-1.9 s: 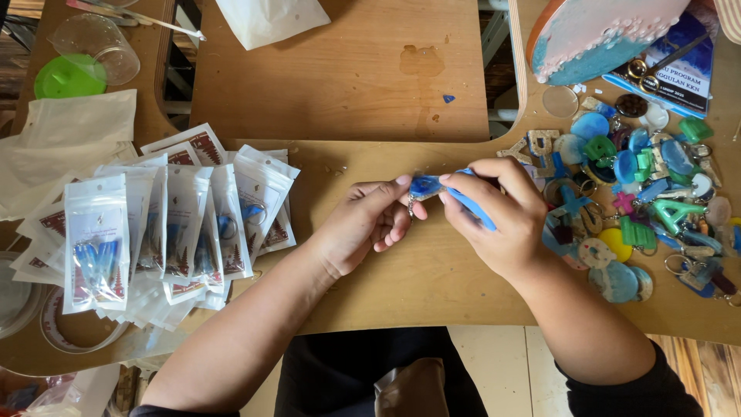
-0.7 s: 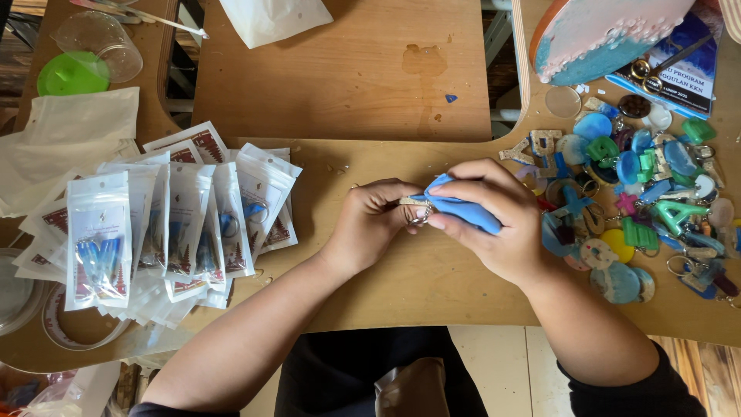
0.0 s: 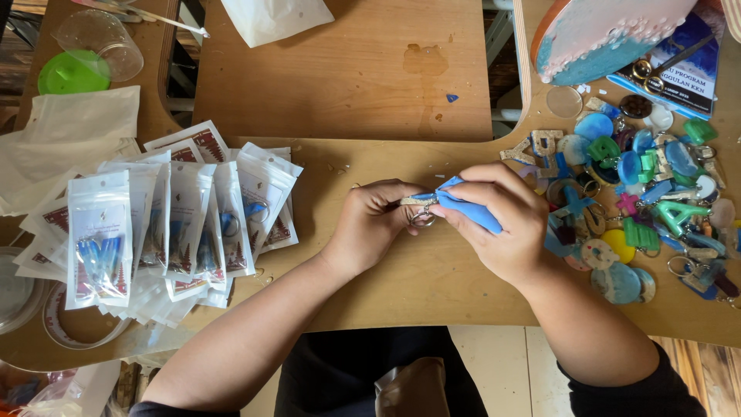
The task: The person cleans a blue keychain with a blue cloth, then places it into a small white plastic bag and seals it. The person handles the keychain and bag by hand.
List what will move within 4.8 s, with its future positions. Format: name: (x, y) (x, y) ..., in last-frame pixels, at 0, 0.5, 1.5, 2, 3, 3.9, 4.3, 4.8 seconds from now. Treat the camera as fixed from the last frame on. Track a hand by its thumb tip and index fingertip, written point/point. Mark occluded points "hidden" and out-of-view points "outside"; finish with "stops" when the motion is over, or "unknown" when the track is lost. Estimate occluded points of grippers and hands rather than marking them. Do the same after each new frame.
blue and beige letter A keychain: (419, 202) (421, 202) (430, 214) (428, 208) (419, 202) (417, 203) (422, 199) (414, 206)
blue cloth: (467, 208) (469, 210) (474, 210) (478, 207) (461, 198) (457, 205) (467, 195) (452, 215)
left hand: (428, 208)/(433, 199) (433, 210)/(434, 207) (436, 222)/(437, 219) (440, 223)/(441, 224) (425, 206)/(414, 197) (422, 206)/(414, 201) stops
right hand: (443, 199)/(450, 189) (447, 198)/(448, 193) (459, 185)/(448, 185) (463, 192)/(451, 204) (441, 194)/(442, 181) (444, 198)/(436, 190) (456, 184)/(449, 179) (440, 206)/(430, 202)

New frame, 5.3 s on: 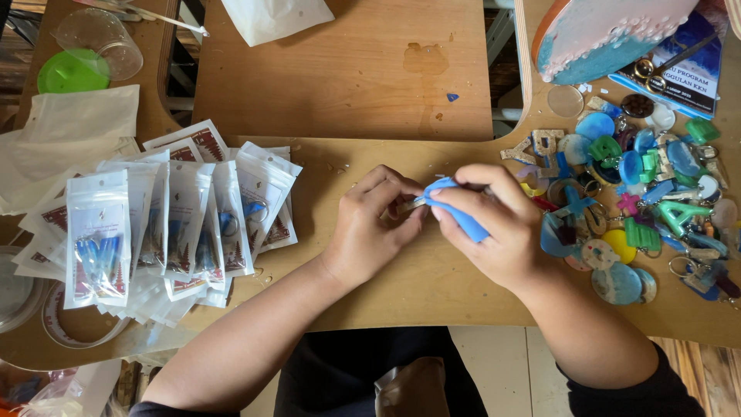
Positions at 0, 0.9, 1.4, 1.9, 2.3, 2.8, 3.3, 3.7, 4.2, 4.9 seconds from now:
blue and beige letter A keychain: (415, 203) (413, 202) (415, 203) (411, 205) (415, 203) (414, 200) (410, 197) (418, 184) (421, 184) (422, 189)
blue cloth: (455, 211) (454, 205) (456, 210) (452, 216) (453, 210) (451, 206) (456, 185) (466, 197) (454, 203) (451, 207)
left hand: (425, 207)/(420, 198) (425, 203)/(420, 193) (425, 206)/(421, 200) (423, 207)/(418, 205) (425, 207)/(419, 201) (424, 203)/(419, 193) (421, 198)/(419, 188) (421, 195)/(412, 186) (400, 168)/(413, 187) (409, 177)/(423, 195)
right hand: (442, 202)/(436, 194) (440, 198)/(433, 191) (438, 204)/(431, 199) (436, 210)/(428, 203) (438, 202)/(428, 195) (442, 195)/(432, 196) (449, 183)/(438, 185) (455, 181)/(445, 178) (441, 193)/(434, 188) (440, 194)/(431, 195)

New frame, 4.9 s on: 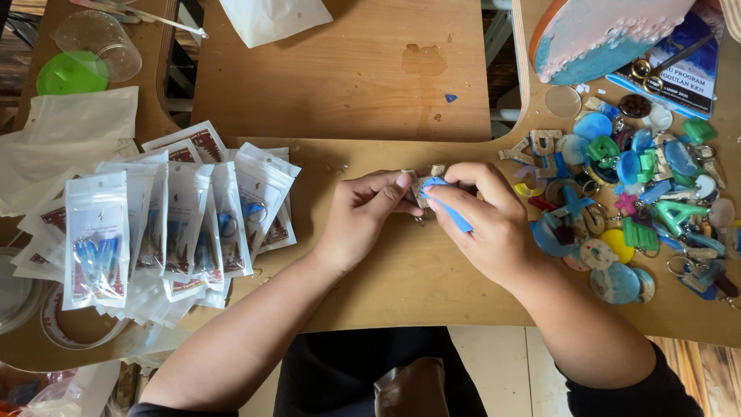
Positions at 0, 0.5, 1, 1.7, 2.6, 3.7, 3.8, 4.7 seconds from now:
blue and beige letter A keychain: (420, 189) (421, 190) (421, 197) (425, 187) (437, 194) (431, 188) (434, 187) (433, 181)
blue cloth: (449, 206) (453, 205) (460, 201) (449, 214) (472, 198) (462, 194) (466, 191) (454, 203)
left hand: (408, 177)/(422, 194) (409, 177)/(422, 196) (407, 176)/(417, 199) (416, 187)/(426, 202) (424, 215)/(431, 164) (418, 203)/(421, 178) stops
right hand: (439, 194)/(429, 194) (438, 198)/(431, 195) (445, 189)/(438, 186) (436, 206)/(428, 202) (457, 181)/(454, 175) (448, 183)/(442, 175) (454, 177)/(449, 171) (441, 191)/(434, 184)

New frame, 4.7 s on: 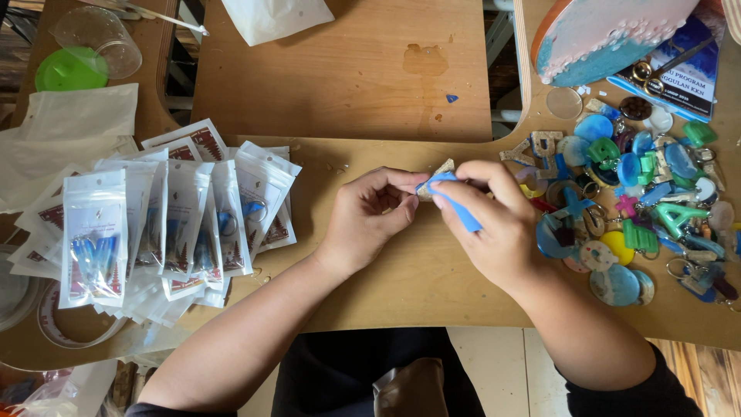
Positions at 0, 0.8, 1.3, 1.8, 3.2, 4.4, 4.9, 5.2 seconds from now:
blue and beige letter A keychain: (434, 182) (435, 178) (436, 176) (431, 179) (428, 177) (440, 200) (446, 191) (440, 188)
blue cloth: (456, 204) (448, 211) (451, 208) (460, 207) (447, 216) (475, 203) (478, 201) (483, 190)
left hand: (419, 202)/(424, 177) (420, 201)/(427, 174) (421, 201)/(426, 176) (411, 198)/(416, 172) (410, 191)/(414, 170) (427, 212)/(443, 197) (438, 218)/(449, 186) (437, 212)/(445, 182)
right hand: (442, 192)/(436, 185) (435, 200)/(427, 198) (439, 195)/(433, 191) (448, 195)/(440, 191) (438, 201)/(428, 203) (448, 197)/(450, 179) (454, 190)/(453, 173) (472, 175)/(472, 157)

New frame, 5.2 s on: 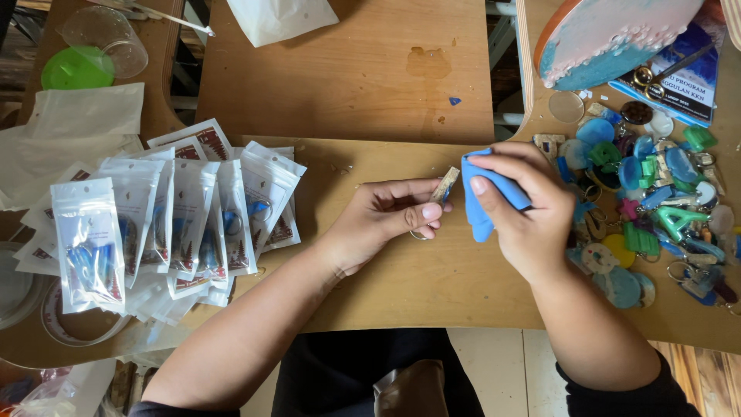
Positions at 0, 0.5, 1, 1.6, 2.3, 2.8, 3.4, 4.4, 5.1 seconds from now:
blue cloth: (486, 191) (473, 200) (473, 208) (493, 192) (460, 212) (461, 205) (462, 216) (467, 204) (474, 199)
left hand: (440, 212)/(447, 183) (441, 209)/(445, 183) (438, 206)/(444, 182) (411, 176)/(451, 211) (405, 168)/(433, 197) (415, 176)/(444, 190) (426, 206)/(437, 167) (430, 209)/(448, 172) (422, 201)/(439, 164)
right hand: (475, 176)/(475, 159) (462, 187)/(449, 181) (453, 198)/(443, 192) (478, 178)/(471, 167) (449, 200)/(436, 198) (452, 194)/(441, 190) (445, 202)/(442, 196) (456, 193)/(450, 187) (463, 184)/(457, 184)

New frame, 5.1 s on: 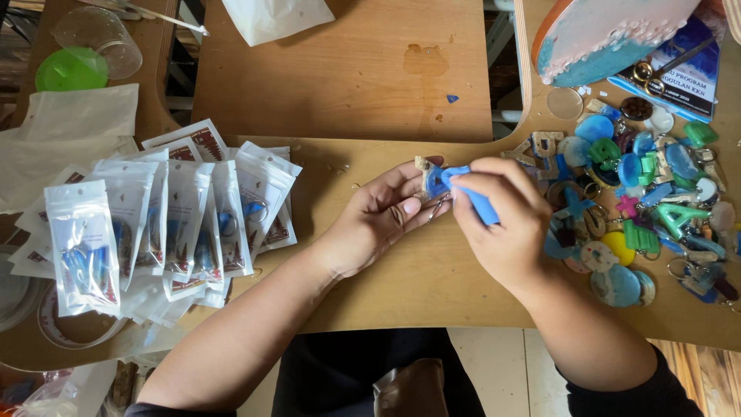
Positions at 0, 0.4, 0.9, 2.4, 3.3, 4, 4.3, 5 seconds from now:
blue and beige letter A keychain: (431, 180) (430, 182) (438, 195) (435, 204) (433, 174) (428, 175) (427, 175) (430, 192)
blue cloth: (472, 198) (466, 196) (475, 190) (474, 195) (444, 210) (456, 202) (464, 201) (472, 198)
left hand: (420, 201)/(437, 163) (420, 202)/(438, 166) (423, 210)/(443, 177) (425, 200)/(437, 193) (420, 196)/(424, 167) (416, 190)/(422, 163) (414, 190)/(420, 163) (419, 198)/(425, 173)
right hand: (461, 183)/(455, 182) (456, 182)/(449, 179) (463, 173)/(458, 169) (449, 191)/(449, 185) (432, 200)/(422, 195) (444, 192)/(438, 187) (453, 191)/(447, 189) (457, 184)/(448, 176)

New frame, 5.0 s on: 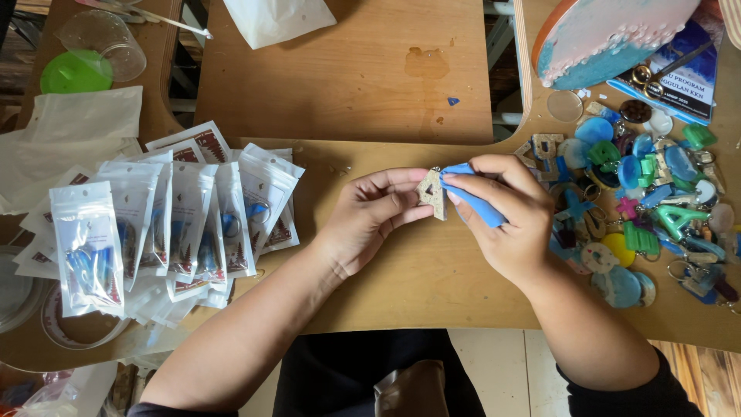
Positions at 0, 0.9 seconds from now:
blue cloth: (474, 198) (450, 231)
right hand: (458, 184)/(450, 176) (435, 220)/(423, 218)

